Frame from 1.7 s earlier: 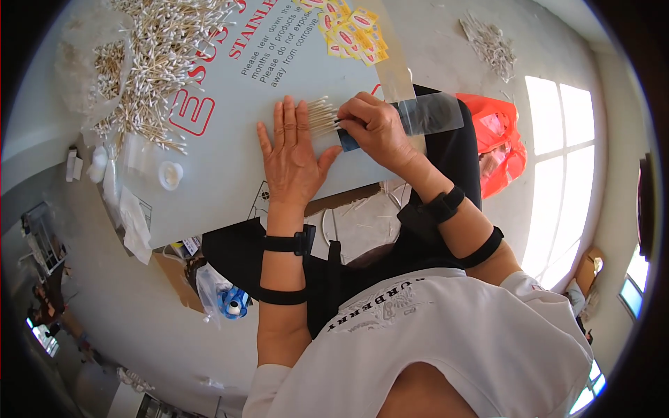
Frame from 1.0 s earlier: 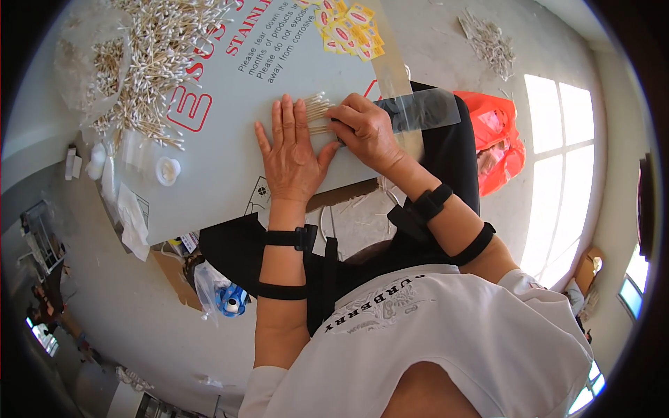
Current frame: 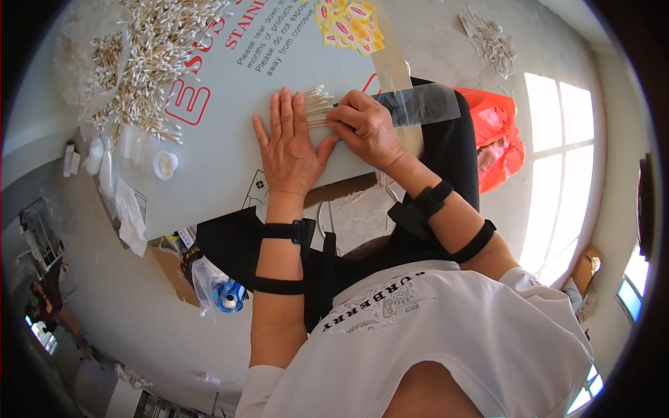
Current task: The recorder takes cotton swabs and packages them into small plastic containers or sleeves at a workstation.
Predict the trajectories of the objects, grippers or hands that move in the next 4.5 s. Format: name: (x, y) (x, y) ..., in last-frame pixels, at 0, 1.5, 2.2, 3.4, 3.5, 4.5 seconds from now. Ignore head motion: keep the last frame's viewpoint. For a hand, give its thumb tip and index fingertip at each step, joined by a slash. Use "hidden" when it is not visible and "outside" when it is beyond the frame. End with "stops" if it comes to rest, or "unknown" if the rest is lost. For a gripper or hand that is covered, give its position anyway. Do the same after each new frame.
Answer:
large bunch of cotton swabs: (317, 108) (317, 113) (324, 124) (312, 111) (313, 112) (326, 116)
left hand: (331, 136)/(297, 94) (332, 136)/(298, 95) (341, 139)/(302, 100) (287, 91)/(292, 73) (286, 91)/(290, 72) (323, 126)/(314, 97)
right hand: (335, 125)/(335, 119) (326, 105)/(321, 97) (236, 17)/(245, 10) (334, 70)/(328, 52) (329, 69)/(322, 51) (329, 88)/(318, 70)

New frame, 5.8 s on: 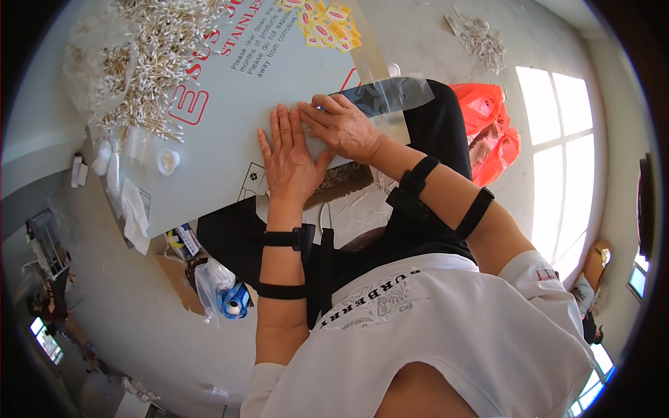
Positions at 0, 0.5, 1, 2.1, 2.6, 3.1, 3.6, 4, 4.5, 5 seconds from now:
large bunch of cotton swabs: (304, 123) (311, 118) (309, 115) (305, 121) (319, 115) (356, 101) (372, 101) stops
clear plastic sleeve: (402, 94) (402, 94) (402, 94) (402, 94) (401, 97) (393, 100) (389, 105) (389, 95) (387, 95) (395, 94)
left hand: (327, 152)/(292, 109) (331, 154)/(294, 111) (331, 152)/(297, 109) (329, 152)/(299, 109) (335, 145)/(306, 105) (372, 132)/(342, 91) (395, 127)/(369, 87) (368, 95)/(337, 70) (370, 93)/(340, 71) (362, 87)/(331, 63)
right hand: (318, 137)/(306, 115) (327, 131)/(317, 110) (323, 125)/(323, 121) (318, 137)/(305, 107) (377, 101)/(393, 92) (380, 100)/(384, 99) (384, 90)/(389, 92) (401, 82)/(394, 86) (381, 83)/(381, 89) (391, 93)/(393, 98)

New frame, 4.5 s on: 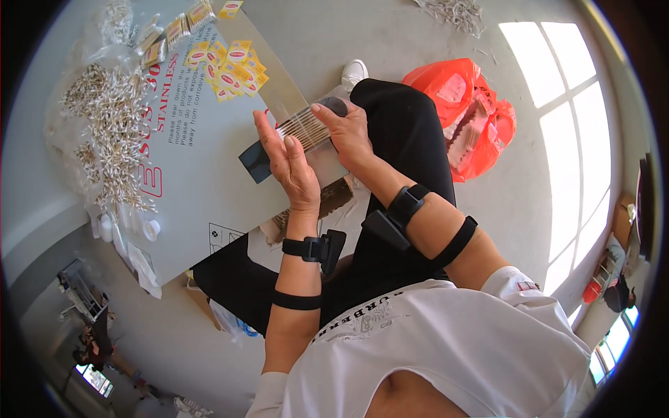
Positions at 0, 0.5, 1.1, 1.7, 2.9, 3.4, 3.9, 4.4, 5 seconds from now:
large bunch of cotton swabs: (303, 129) (303, 131) (308, 129) (305, 132) (314, 131) (318, 128) (321, 123) (305, 140) (310, 130)
clear plastic sleeve: (318, 121) (324, 119) (325, 118) (321, 122) (331, 118) (345, 117) (345, 117) (345, 117) (328, 118)
yellow paper label: hidden hidden hidden hidden hidden hidden hidden (203, 57) (221, 116)
left hand: (283, 137)/(257, 115) (271, 134)/(243, 112) (333, 152)/(284, 123) (273, 137)/(251, 114) (304, 153)/(272, 125) (153, 128)/(137, 124) (183, 111)/(174, 104) (206, 63)/(194, 64) (214, 106)/(209, 103)
right hand: (313, 105)/(316, 112) (325, 115)/(329, 119) (322, 121)/(324, 121) (318, 106)/(319, 112) (354, 108)/(357, 111) (290, 158)/(283, 153) (282, 150)/(279, 144) (297, 127)/(296, 123) (338, 95)/(351, 84)

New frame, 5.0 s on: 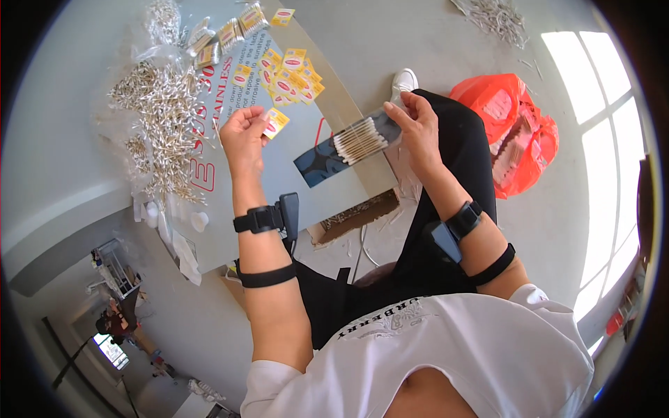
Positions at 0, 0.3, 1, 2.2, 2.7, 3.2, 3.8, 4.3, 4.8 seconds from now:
yellow paper label: (274, 123) (334, 157) (360, 142) (358, 144) (363, 141) (363, 141) (357, 144) stops
left hand: (267, 113)/(262, 110) (323, 144)/(314, 137) (352, 136)/(335, 124) (374, 166)/(325, 139) (382, 166)/(340, 134) (381, 166)/(340, 133) (372, 170)/(326, 145) (375, 170)/(331, 142) (373, 167)/(325, 141)
right hand: (387, 109)/(400, 98) (365, 122)/(368, 124) (364, 125)/(366, 126) (375, 128)/(380, 136) (367, 112)/(369, 119) (372, 125)/(376, 135) (377, 131)/(386, 141) (377, 123)/(377, 130) (374, 125)/(379, 131)

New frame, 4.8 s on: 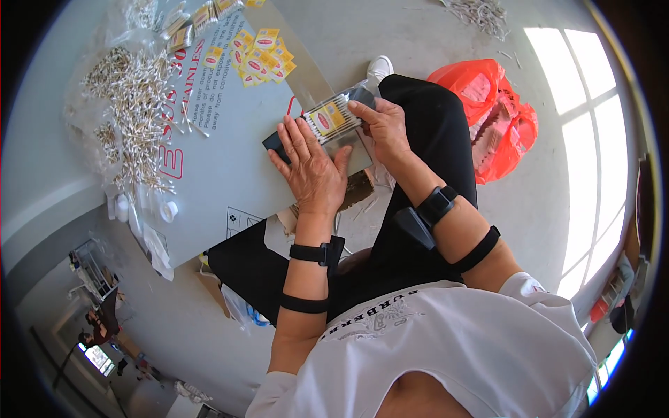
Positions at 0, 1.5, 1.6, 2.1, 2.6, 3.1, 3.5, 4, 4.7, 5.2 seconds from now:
large bunch of cotton swabs: (330, 119) (313, 120) stops
small bunch of cotton swabs: hidden hidden hidden (230, 151) (237, 135) (234, 155) (235, 152) (241, 154) (255, 143) (243, 157)
single cotton swab: hidden (182, 143) (182, 143) (182, 143) (182, 143) (182, 143) (182, 143) (203, 134) hidden hidden
left hand: (348, 146)/(297, 119) (217, 144)/(204, 137) (209, 145)/(194, 138) (192, 140)/(188, 139) (240, 175)/(230, 174) (152, 141)/(145, 128) (182, 102)/(171, 97) (224, 138)/(217, 134) (271, 170)/(241, 144) (223, 163)/(208, 148)
right hand: (349, 102)/(354, 109) (233, 128)/(198, 101) (229, 126)/(195, 98) (244, 132)/(236, 122) (252, 122)/(246, 116) (241, 134)/(241, 126) (243, 142)/(241, 128) (253, 147)/(249, 139) (271, 135)/(260, 129) (254, 136)/(235, 121)

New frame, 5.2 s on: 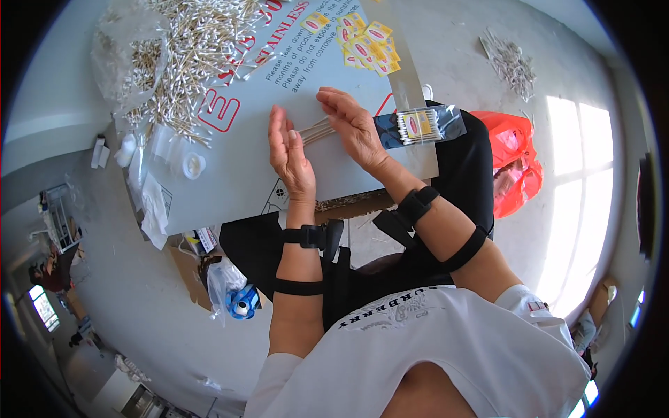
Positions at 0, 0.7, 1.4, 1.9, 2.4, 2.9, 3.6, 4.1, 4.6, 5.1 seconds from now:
small bunch of cotton swabs: (317, 132) (313, 142) (317, 145) (325, 143) (323, 145) (323, 145) (322, 143) (323, 143) (320, 145) (319, 150)
left hand: (292, 130)/(274, 109) (310, 159)/(295, 142) (302, 154)/(301, 149) (312, 150)/(294, 129) (260, 94)/(242, 74) (284, 79)/(278, 74) (269, 81)/(261, 83) (278, 121)/(272, 114) (283, 137)/(276, 125) (282, 127)/(282, 124)
right hand: (334, 116)/(321, 93) (328, 128)/(326, 123) (332, 128)/(333, 125) (338, 124)/(329, 115) (343, 122)/(343, 113) (342, 126)/(341, 115) (341, 134)/(339, 121) (341, 133)/(339, 122) (337, 146)/(333, 137) (334, 152)/(334, 143)

